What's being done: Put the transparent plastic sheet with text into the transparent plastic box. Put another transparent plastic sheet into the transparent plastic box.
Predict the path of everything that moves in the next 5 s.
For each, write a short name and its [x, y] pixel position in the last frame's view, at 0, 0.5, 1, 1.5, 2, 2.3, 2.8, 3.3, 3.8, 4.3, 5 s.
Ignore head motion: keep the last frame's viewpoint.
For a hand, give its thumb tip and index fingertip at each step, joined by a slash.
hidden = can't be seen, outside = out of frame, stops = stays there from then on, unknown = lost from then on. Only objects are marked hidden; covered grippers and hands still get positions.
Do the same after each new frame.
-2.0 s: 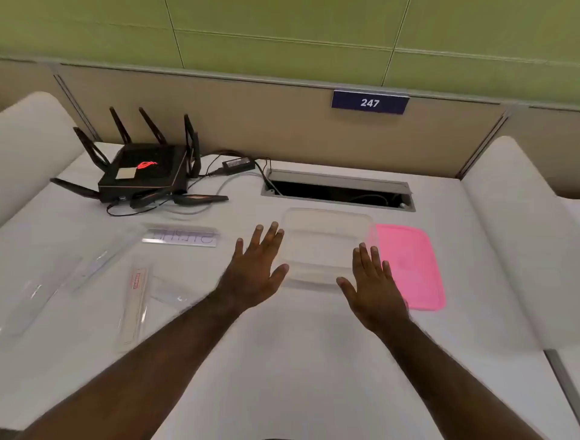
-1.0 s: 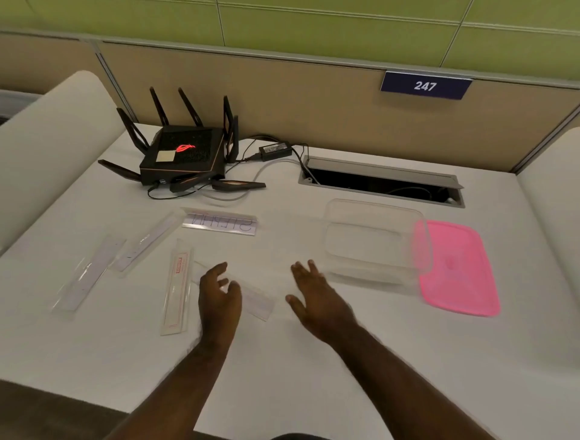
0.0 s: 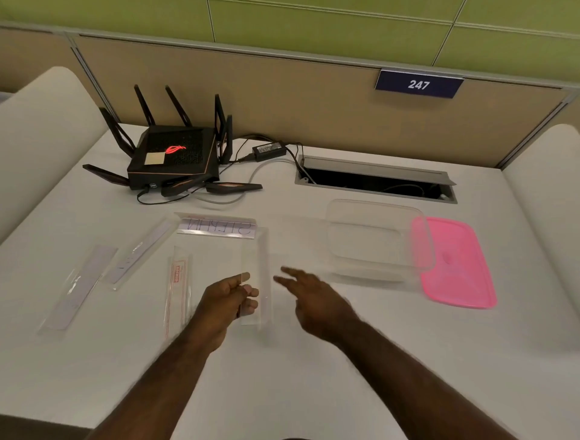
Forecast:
clear plastic sheet labeled BOTTLE: [257, 278] [298, 275] [379, 237] [387, 241] [377, 255] [376, 258] stops
clear plastic sheet labeled PANDA: [178, 295] [178, 295] [178, 295] [178, 295] [178, 295] [178, 295] [178, 295] [178, 295] [186, 292] [268, 247] [380, 229]
left hand: [247, 288]/[249, 275] [268, 262]/[281, 258] [339, 240]/[337, 219] [353, 240]/[347, 226] [343, 250]/[335, 236] [339, 236]/[337, 236] [310, 233]/[316, 218] [193, 320]/[168, 299] [167, 319]/[174, 306] [234, 266]/[233, 240] [349, 225]/[349, 208]
right hand: [302, 301]/[277, 272] [328, 274]/[318, 238] [401, 246]/[399, 223] [408, 250]/[407, 231] [397, 260]/[405, 247] [397, 262]/[405, 247] [359, 221]/[353, 208] [231, 315]/[219, 277] [216, 302]/[188, 272] [300, 249]/[288, 218] [409, 232]/[408, 217]

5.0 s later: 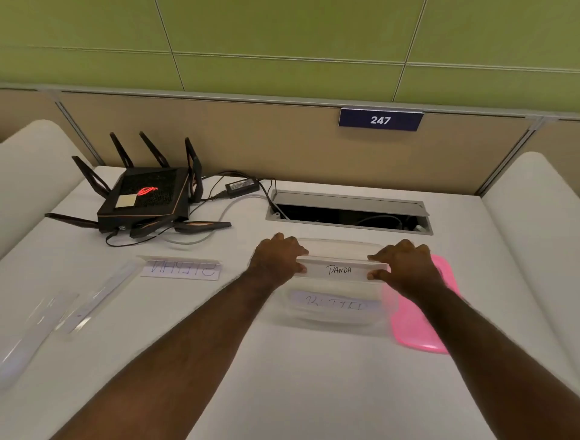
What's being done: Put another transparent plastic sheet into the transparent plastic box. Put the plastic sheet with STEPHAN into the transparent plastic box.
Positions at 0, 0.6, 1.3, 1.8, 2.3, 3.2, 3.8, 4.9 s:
clear plastic sheet labeled PANDA: [340, 269] [339, 280] [333, 280] [333, 280] [333, 280] [333, 280] hidden hidden
clear plastic sheet labeled STEPHN: [181, 269] [181, 269] [181, 269] [181, 269] [194, 266] [293, 229] [337, 269] [331, 280]
left hand: [306, 266]/[307, 248] [303, 267]/[301, 266] [244, 247]/[249, 236] [165, 270]/[169, 248] [180, 263]/[180, 259] [224, 197]/[252, 201] [310, 270]/[309, 251] [280, 262]/[290, 251]
right hand: [368, 273]/[370, 255] [374, 279]/[375, 276] [318, 232]/[316, 223] [218, 275]/[217, 250] [217, 276]/[222, 250] [309, 250]/[312, 255] [355, 279]/[360, 256] [346, 257]/[346, 245]

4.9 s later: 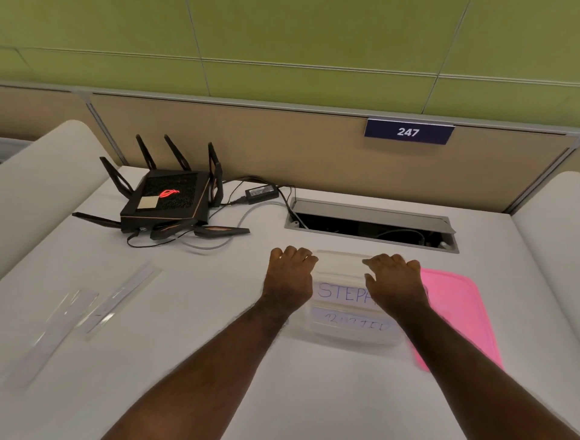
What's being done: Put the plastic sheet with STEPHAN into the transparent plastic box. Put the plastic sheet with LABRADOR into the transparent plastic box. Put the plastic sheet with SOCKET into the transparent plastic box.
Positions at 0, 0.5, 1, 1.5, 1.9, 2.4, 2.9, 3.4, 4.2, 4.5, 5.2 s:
clear plastic sheet labeled LABRADOR: [120, 298] [120, 298] [120, 298] [120, 295] [154, 288] [243, 266] [348, 276] [354, 291] [362, 293] stops
left hand: [301, 276]/[311, 264] [194, 308]/[191, 280] [92, 338]/[83, 312] [88, 312]/[97, 312] [116, 302]/[126, 299] [199, 289]/[200, 256] [312, 270]/[313, 251] [327, 285]/[320, 268] [296, 273]/[297, 255] [224, 291]/[209, 259] [69, 365]/[27, 348]
right hand: [370, 274]/[369, 261] [275, 269]/[271, 249] [174, 313]/[170, 282] [139, 313]/[134, 281] [191, 284]/[171, 252] [267, 269]/[263, 240] [379, 283]/[379, 263] [387, 298]/[392, 279] [358, 264]/[357, 247] [289, 260]/[289, 237] [123, 333]/[118, 298]

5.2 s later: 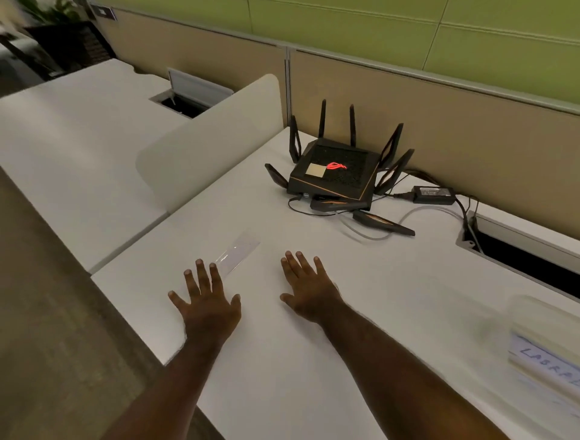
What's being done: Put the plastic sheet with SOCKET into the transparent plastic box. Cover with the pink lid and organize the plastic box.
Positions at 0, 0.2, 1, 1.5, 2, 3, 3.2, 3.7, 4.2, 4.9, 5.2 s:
clear plastic sheet labeled SOCKET: [227, 261] [227, 261] [312, 267] [464, 286] outside outside stops
pink plastic lid: outside outside outside outside outside outside outside outside outside [552, 360] [545, 359]
left hand: [237, 300]/[212, 271] [213, 303]/[198, 276] [284, 271]/[297, 264] [431, 283]/[427, 246] [571, 354]/[557, 322] [559, 379]/[535, 351] outside outside outside [530, 349]/[520, 355] [515, 338]/[502, 338]
right hand: [283, 292]/[285, 257] [254, 288]/[255, 254] [349, 267]/[340, 236] [521, 305]/[515, 277] outside outside outside outside outside outside outside

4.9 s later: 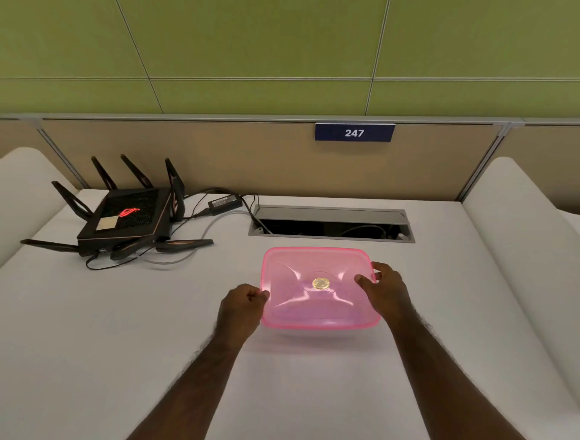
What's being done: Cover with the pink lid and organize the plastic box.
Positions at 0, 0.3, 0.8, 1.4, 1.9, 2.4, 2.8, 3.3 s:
clear plastic sheet labeled LABRADOR: [316, 288] [316, 288] [316, 288] [316, 288] [316, 288] [316, 288] [316, 287] [277, 342]
clear plastic sheet labeled SOCKET: [319, 315] [319, 315] [319, 315] [319, 315] [319, 315] [319, 315] [316, 314] [273, 380]
transparent plastic box: [321, 299] [321, 299] [317, 298] [319, 298] [320, 299] [317, 298] [317, 299] [277, 358]
pink plastic lid: [320, 287] [320, 288] [319, 285] [321, 287] [322, 288] [319, 286] [320, 284] [283, 342]
left hand: [265, 291]/[263, 299] [265, 288]/[261, 293] [265, 274]/[266, 255] [264, 285]/[263, 269] [265, 285]/[265, 263] [265, 294]/[262, 299] [265, 295]/[265, 306] [209, 367]/[210, 379]
right hand: [355, 274]/[371, 264] [354, 273]/[372, 266] [357, 270]/[370, 267] [357, 254]/[362, 265] [358, 261]/[362, 267] [360, 306]/[362, 310] [364, 306]/[365, 314] [333, 381]/[337, 379]

